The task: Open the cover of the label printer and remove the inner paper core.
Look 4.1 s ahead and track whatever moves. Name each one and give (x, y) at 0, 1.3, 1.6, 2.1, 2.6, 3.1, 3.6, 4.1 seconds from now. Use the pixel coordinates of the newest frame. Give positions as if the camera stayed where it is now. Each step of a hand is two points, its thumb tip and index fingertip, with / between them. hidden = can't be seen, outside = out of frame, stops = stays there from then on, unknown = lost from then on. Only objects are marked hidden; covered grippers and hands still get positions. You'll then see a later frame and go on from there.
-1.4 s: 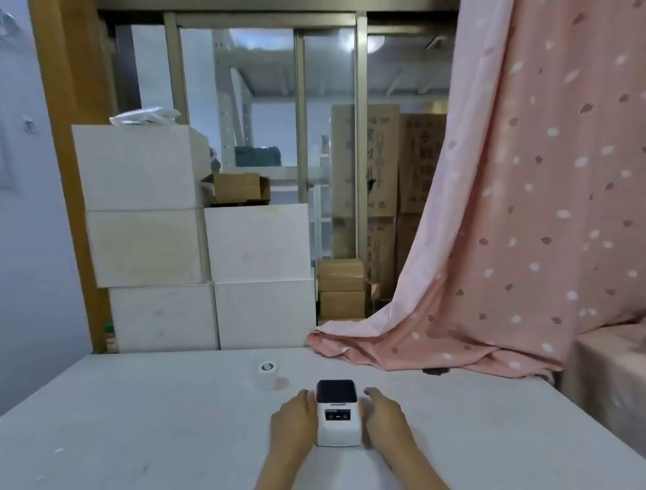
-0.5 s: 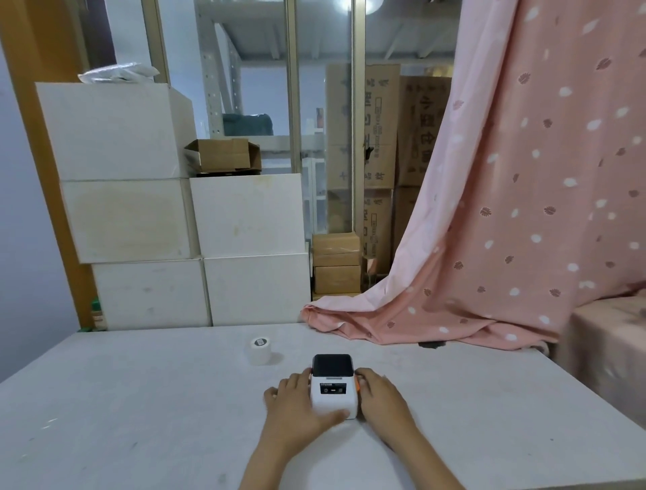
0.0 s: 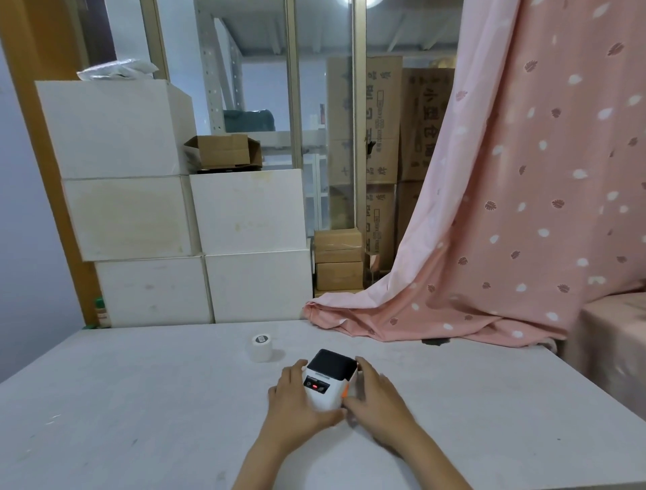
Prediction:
white label printer with black lid: (329, 381) (331, 380) (332, 381) (334, 384) (334, 388) (342, 386) (353, 386) (352, 390)
left hand: (344, 407)/(309, 357) (339, 411)/(319, 379) (340, 411)/(320, 375) (346, 403)/(318, 373) (344, 411)/(329, 379) (349, 408)/(329, 377) (350, 425)/(330, 377) (349, 435)/(339, 374)
right hand: (346, 395)/(351, 359) (343, 400)/(340, 352) (342, 401)/(351, 346) (344, 407)/(342, 347) (355, 411)/(339, 364) (377, 379)/(366, 361) (374, 359)/(382, 381) (366, 366)/(366, 377)

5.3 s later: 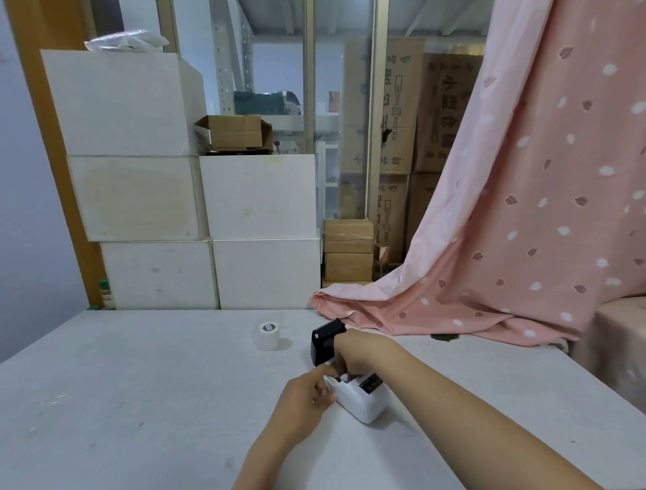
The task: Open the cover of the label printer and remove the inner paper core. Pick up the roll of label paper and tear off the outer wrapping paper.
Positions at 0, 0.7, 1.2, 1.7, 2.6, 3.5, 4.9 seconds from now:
white label printer with black lid: (355, 389) (347, 375) (344, 370) stops
roll of white label paper: (268, 335) (268, 335) (268, 335) (268, 335) (268, 335) hidden (327, 305)
thin white paper core: hidden (400, 343) (403, 375) (402, 373) hidden (405, 378) (405, 378)
left hand: (335, 393)/(342, 380) (335, 389)/(338, 374) (337, 391)/(337, 362) (338, 387)/(334, 362) (232, 318)/(223, 311) (231, 330)/(227, 323) (321, 305)/(335, 310)
right hand: (348, 374)/(347, 369) (406, 356)/(417, 351) (403, 371)/(411, 377) (401, 376)/(413, 375) (271, 311)/(272, 300) (263, 332)/(259, 330) (325, 311)/(326, 294)

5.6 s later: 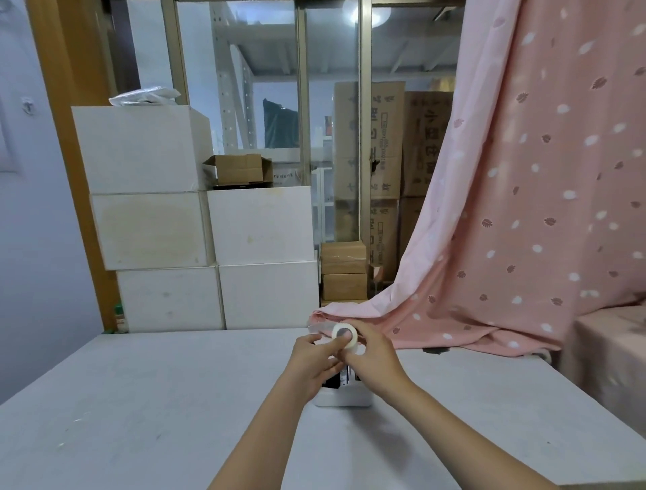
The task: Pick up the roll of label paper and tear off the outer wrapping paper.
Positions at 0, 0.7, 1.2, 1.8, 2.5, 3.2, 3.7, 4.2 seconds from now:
roll of white label paper: (344, 335) (369, 341) (370, 357) (363, 360) (362, 361) (344, 365) (344, 362) (340, 368)
left hand: (350, 334)/(327, 334) (340, 337)/(343, 341) (375, 363)/(364, 338) (371, 375)/(363, 343) (366, 371)/(366, 349) (354, 377)/(346, 361) (353, 379)/(344, 354) (352, 383)/(344, 359)
right hand: (339, 346)/(334, 325) (359, 335)/(358, 336) (362, 344)/(347, 347) (358, 336)/(334, 351) (360, 336)/(333, 352) (344, 341)/(354, 358) (354, 356)/(357, 359) (354, 360)/(343, 355)

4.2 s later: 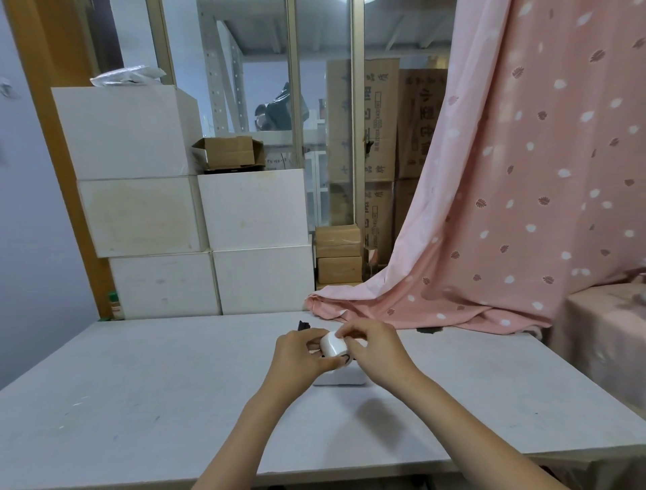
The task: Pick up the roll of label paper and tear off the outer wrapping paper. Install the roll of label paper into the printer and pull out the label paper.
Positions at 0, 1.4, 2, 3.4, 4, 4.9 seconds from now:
roll of white label paper: (334, 348) (339, 334) (331, 342) (327, 357) (328, 355) (319, 360)
left hand: (346, 361)/(338, 339) (338, 332)/(346, 334) (327, 370)/(323, 344) (327, 374)/(322, 360) (326, 375)/(321, 346) (317, 379)/(323, 357)
right hand: (348, 340)/(337, 335) (341, 329)/(334, 326) (333, 340)/(334, 341) (328, 358)/(324, 344) (330, 337)/(337, 350) (327, 336)/(323, 325)

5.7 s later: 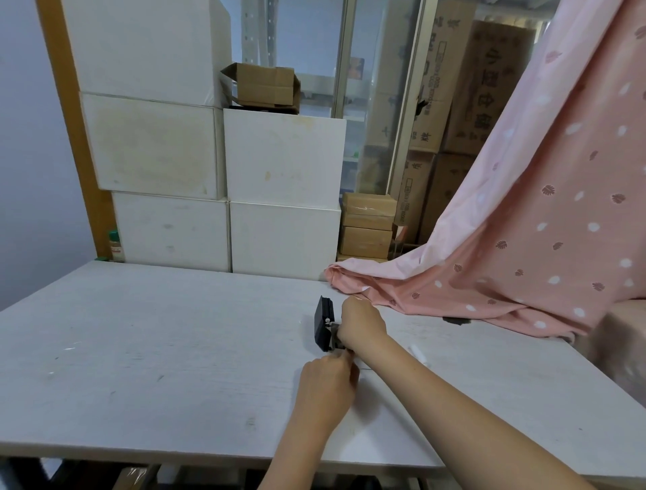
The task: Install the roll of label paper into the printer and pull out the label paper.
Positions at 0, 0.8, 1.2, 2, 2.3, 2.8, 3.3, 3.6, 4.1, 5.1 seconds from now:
white label printer with black lid: (346, 345) (346, 345) (346, 345) (346, 345) (346, 345) (346, 345) (346, 345) (372, 347) stops
left hand: (344, 375)/(343, 377) (342, 371)/(353, 359) (345, 365)/(354, 349) (346, 365)/(352, 326) (344, 366)/(357, 330) (346, 367)/(350, 325) (350, 365)/(354, 327) (344, 347)/(339, 335) (335, 335)/(327, 307) (339, 344)/(347, 316)
right hand: (355, 328)/(350, 325) (345, 331)/(340, 330) (346, 331)/(345, 326) (359, 322)/(355, 320) (363, 316)/(358, 306) (361, 320)/(361, 315) (380, 316)/(381, 305) (388, 320)/(400, 314) (389, 332)/(390, 332) (394, 343)/(390, 335)

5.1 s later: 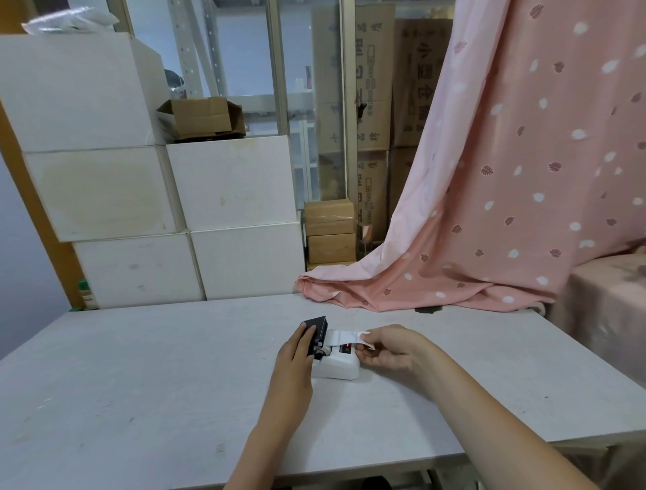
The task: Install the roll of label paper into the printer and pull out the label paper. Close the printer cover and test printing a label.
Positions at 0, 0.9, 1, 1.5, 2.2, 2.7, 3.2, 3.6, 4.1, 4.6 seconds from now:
left hand: (306, 355)/(310, 326) (334, 371)/(328, 334) (333, 370)/(327, 334) (337, 371)/(327, 335) (335, 364)/(319, 334) (307, 352)/(310, 327) (307, 346)/(304, 323) (308, 347)/(305, 324) (307, 349)/(312, 325) (306, 349)/(312, 329)
right hand: (361, 343)/(358, 336) (334, 309)/(347, 334) (339, 327)/(348, 335) (354, 339)/(354, 342) (363, 335)/(346, 336) (348, 344)/(345, 333) (335, 353)/(329, 329) (336, 352)/(332, 331) (339, 348)/(337, 329) (338, 348)/(335, 327)

